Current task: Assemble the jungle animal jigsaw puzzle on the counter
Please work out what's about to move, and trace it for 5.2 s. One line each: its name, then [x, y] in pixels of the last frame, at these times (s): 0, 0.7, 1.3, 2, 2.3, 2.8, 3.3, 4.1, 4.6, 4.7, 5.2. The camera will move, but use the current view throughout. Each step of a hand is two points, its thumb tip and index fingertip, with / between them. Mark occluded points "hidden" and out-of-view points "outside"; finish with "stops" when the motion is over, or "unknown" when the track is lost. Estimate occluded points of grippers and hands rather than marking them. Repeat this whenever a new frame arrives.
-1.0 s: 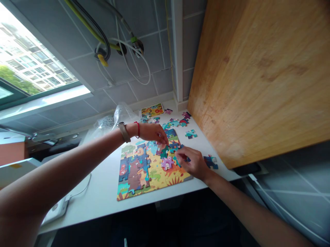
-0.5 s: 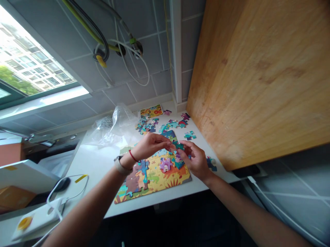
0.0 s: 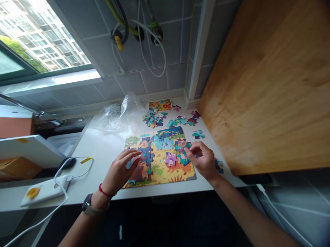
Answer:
orange and teal puzzle piece: [187, 146] [187, 148] [191, 147] [194, 143] stops
left hand: [140, 160]/[143, 155] [138, 179]/[141, 168] [138, 178]/[141, 167] [138, 178]/[140, 166] [139, 177]/[141, 166] [139, 176]/[141, 164] [138, 175]/[140, 163] [150, 170]/[151, 151] [151, 169]/[152, 150] [151, 168]/[152, 149] [150, 165]/[152, 148]
right hand: [185, 149]/[190, 152] [192, 149]/[186, 146] [192, 147]/[190, 146] [201, 141]/[198, 145] [199, 141]/[198, 144] [199, 140]/[197, 144] [198, 141]/[197, 145] [193, 143]/[192, 148] stops

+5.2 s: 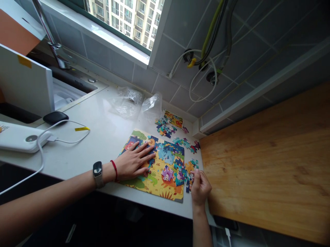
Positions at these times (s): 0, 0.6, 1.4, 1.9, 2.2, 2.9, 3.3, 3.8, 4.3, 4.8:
left hand: [149, 170]/[156, 154] [149, 167]/[157, 154] [146, 146]/[151, 138] [135, 114]/[142, 123] [125, 105]/[139, 118] [125, 105]/[142, 119] [125, 104]/[141, 118] [126, 106]/[140, 119] [138, 118]/[140, 121] [140, 121]/[141, 122]
right hand: [197, 170]/[190, 174] [196, 170]/[190, 174] [196, 169]/[189, 174] [172, 169]/[169, 165] [140, 167]/[143, 150] [137, 167]/[139, 149] [134, 166]/[139, 149] [135, 165]/[141, 149] [162, 142]/[161, 140] [164, 134]/[169, 128]

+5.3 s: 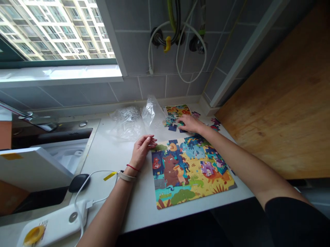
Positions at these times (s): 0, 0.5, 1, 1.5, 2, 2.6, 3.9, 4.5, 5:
left hand: [151, 137]/[153, 137] [151, 137]/[153, 137] [155, 140]/[157, 140] [158, 143]/[158, 142] [160, 143]/[158, 142] stops
right hand: [179, 126]/[177, 122] [199, 115]/[196, 112] [217, 125]/[209, 123] [228, 152]/[214, 135] [238, 175]/[230, 159] [227, 160]/[222, 152] [227, 160]/[232, 158] [209, 172]/[204, 159] [209, 179]/[202, 167]

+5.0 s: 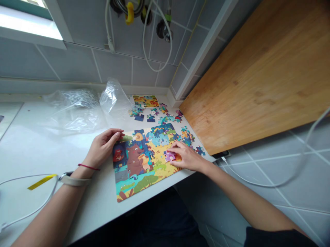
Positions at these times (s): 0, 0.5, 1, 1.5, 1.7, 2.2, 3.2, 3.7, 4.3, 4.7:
purple animal puzzle piece: [170, 156] [156, 151] [162, 147] [163, 143] [164, 143] [167, 136] stops
right hand: [171, 162]/[165, 152] [159, 156]/[153, 149] [165, 151]/[160, 148] [166, 147]/[161, 140] [166, 148]/[161, 142] [170, 140]/[164, 136] [168, 141]/[162, 136] [176, 134]/[171, 131] [188, 145]/[188, 139] [190, 150]/[193, 147]

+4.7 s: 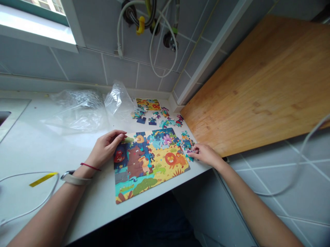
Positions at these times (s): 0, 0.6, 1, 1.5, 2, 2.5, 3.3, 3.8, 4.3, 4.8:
dark blue puzzle piece: [187, 145] [187, 143] [186, 140] [181, 138] [176, 138] [176, 137] [177, 140] [174, 139] [161, 138] [158, 139]
left hand: [126, 135]/[126, 135] [126, 135]/[125, 136] [126, 135]/[125, 136] [135, 138]/[133, 139] [172, 142]/[174, 141] [169, 144]/[172, 142] [165, 129]/[169, 124] [166, 147]/[165, 140] [160, 137]/[161, 135] [161, 146]/[159, 137]
right hand: [189, 154]/[192, 152] [185, 147]/[183, 137] [182, 141]/[181, 135] [180, 141]/[177, 136] [178, 141]/[173, 138] [180, 139]/[178, 136] [180, 141]/[179, 140] [175, 142]/[174, 141] [169, 145]/[167, 146] [169, 142]/[165, 138]

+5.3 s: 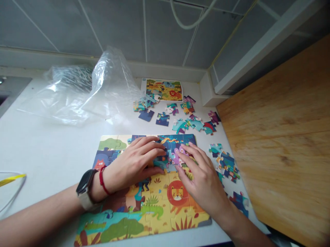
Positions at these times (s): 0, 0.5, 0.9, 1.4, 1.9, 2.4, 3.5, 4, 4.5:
dark blue puzzle piece: [162, 158] [165, 156] [164, 154] [165, 154] [164, 152] [166, 151] [166, 151] [166, 151] hidden
left hand: [163, 170]/[165, 155] [165, 166]/[167, 158] [165, 166]/[171, 158] [167, 169]/[171, 156] [163, 159]/[166, 153] [166, 166]/[168, 140] [168, 168]/[168, 138] [166, 164]/[168, 147] unknown
right hand: [181, 164]/[174, 152] [181, 165]/[175, 152] [180, 165]/[175, 153] [180, 165]/[174, 153] [179, 166]/[171, 155] [180, 165]/[175, 154] [184, 161]/[181, 150] [200, 151]/[193, 150] [196, 151]/[191, 147]

